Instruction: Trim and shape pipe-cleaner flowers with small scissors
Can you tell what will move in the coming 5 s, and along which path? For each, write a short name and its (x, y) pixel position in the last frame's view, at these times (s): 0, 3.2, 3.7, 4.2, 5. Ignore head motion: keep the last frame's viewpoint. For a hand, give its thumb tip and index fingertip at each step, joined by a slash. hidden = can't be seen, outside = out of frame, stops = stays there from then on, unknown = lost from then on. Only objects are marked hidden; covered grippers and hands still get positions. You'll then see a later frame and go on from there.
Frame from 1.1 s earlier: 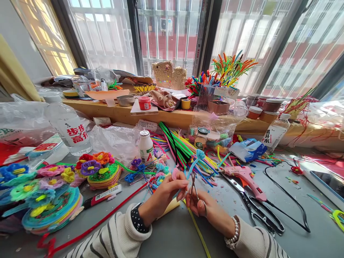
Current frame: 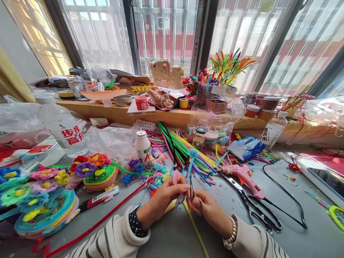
small silver scissors: (192, 192) (179, 192) stops
light blue pipe-cleaner flower: (192, 158) (179, 152) stops
smartphone: (328, 183) hidden (274, 185) (274, 185) (278, 185)
left hand: (188, 187)/(184, 194) (186, 177)/(186, 185) stops

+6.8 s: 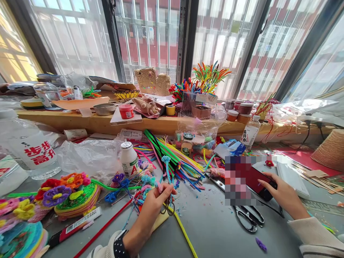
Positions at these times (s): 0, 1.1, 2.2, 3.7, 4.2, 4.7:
small silver scissors: (168, 204) (167, 201) (167, 201) (163, 195) stops
light blue pipe-cleaner flower: (167, 164) (165, 161) (165, 162) (175, 170) (176, 171) (176, 173)
smartphone: (255, 181) (255, 181) (251, 178) hidden hidden (275, 164)
left hand: (175, 185)/(175, 194) (173, 184)/(174, 193) (173, 184)/(174, 193) (171, 192)/(166, 201) (170, 194)/(167, 202) (168, 194)/(165, 200)

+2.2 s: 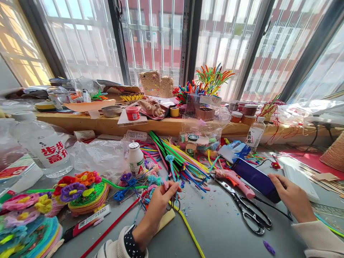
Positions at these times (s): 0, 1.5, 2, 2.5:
small silver scissors: (174, 201) (169, 195) stops
light blue pipe-cleaner flower: (171, 163) (181, 170) (182, 171) (181, 173)
smartphone: (257, 180) hidden hidden (281, 167)
left hand: (179, 184)/(180, 192) (177, 192)/(172, 201) (176, 194)/(172, 202) (173, 194)/(170, 200)

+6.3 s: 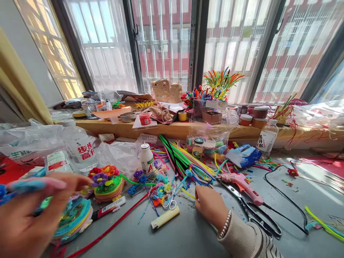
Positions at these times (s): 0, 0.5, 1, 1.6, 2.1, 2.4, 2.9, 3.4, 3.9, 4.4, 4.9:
small silver scissors: (171, 199) (171, 199) (172, 198) (180, 179) (183, 177) (180, 176) (179, 175) (171, 169) (182, 179) (197, 182) (191, 183)
light blue pipe-cleaner flower: (188, 176) (188, 176) (188, 176) (188, 174) (188, 174) (189, 172) (188, 173) (186, 176) (185, 175) (186, 176) (179, 166)
right hand: (201, 199)/(197, 197) (189, 195)/(189, 195) (177, 200)/(175, 201) (180, 182)/(183, 187) (181, 183)/(181, 184) (188, 177)/(183, 175) (185, 179)/(182, 180) (182, 182)/(184, 191) (181, 181)/(180, 181) (193, 179)/(195, 177) (186, 188)/(194, 180)

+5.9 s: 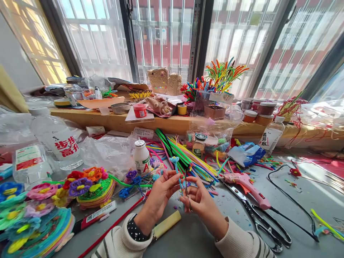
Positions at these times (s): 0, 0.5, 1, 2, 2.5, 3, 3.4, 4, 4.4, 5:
small silver scissors: (187, 191) (187, 188) (190, 182) (198, 184) (195, 185) (192, 190) (188, 199) (181, 211) (181, 209) (181, 206)
light blue pipe-cleaner flower: (175, 164) (167, 159) (169, 155) (165, 159) (170, 158) (175, 158) (168, 157) (171, 159) (170, 159) (166, 159)
left hand: (179, 176)/(177, 173) (171, 170)/(169, 167) (175, 165)/(172, 165) (172, 167)/(168, 166) (175, 168)/(172, 168) (179, 172)/(178, 168) (175, 169)/(171, 167) (177, 171)/(174, 170) (176, 170)/(173, 169) (175, 169)/(171, 168)
right hand: (181, 196)/(186, 181) (184, 199)/(182, 183) (183, 188)/(186, 175) (191, 188)/(194, 180) (186, 186)/(188, 179) (183, 191)/(184, 182) (183, 206)/(178, 195) (181, 226)/(168, 205) (176, 225)/(170, 201) (178, 220)/(169, 203)

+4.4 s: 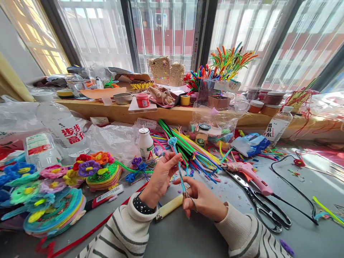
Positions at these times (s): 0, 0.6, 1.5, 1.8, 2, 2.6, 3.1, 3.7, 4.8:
small silver scissors: (185, 191) (185, 189) (186, 189) (186, 188) (187, 186) (203, 173) (203, 173) (203, 172) (176, 197)
light blue pipe-cleaner flower: (174, 145) (170, 146) (169, 146) (169, 147) (169, 146) (184, 173) (194, 194) (188, 153) (197, 160)
left hand: (180, 156)/(176, 156) (179, 155)/(175, 155) (180, 156)/(175, 157) (181, 157)/(175, 157) (180, 157)/(175, 158) (182, 188)/(177, 185) (175, 204)/(183, 202) (187, 168)/(184, 173) (187, 161)/(188, 162)
right hand: (181, 204)/(174, 185) (183, 200)/(173, 186) (183, 197)/(175, 186) (185, 193)/(175, 185) (181, 194)/(177, 185) (198, 168)/(194, 170) (197, 169)/(194, 172) (194, 171)/(192, 170) (165, 212)/(168, 185)

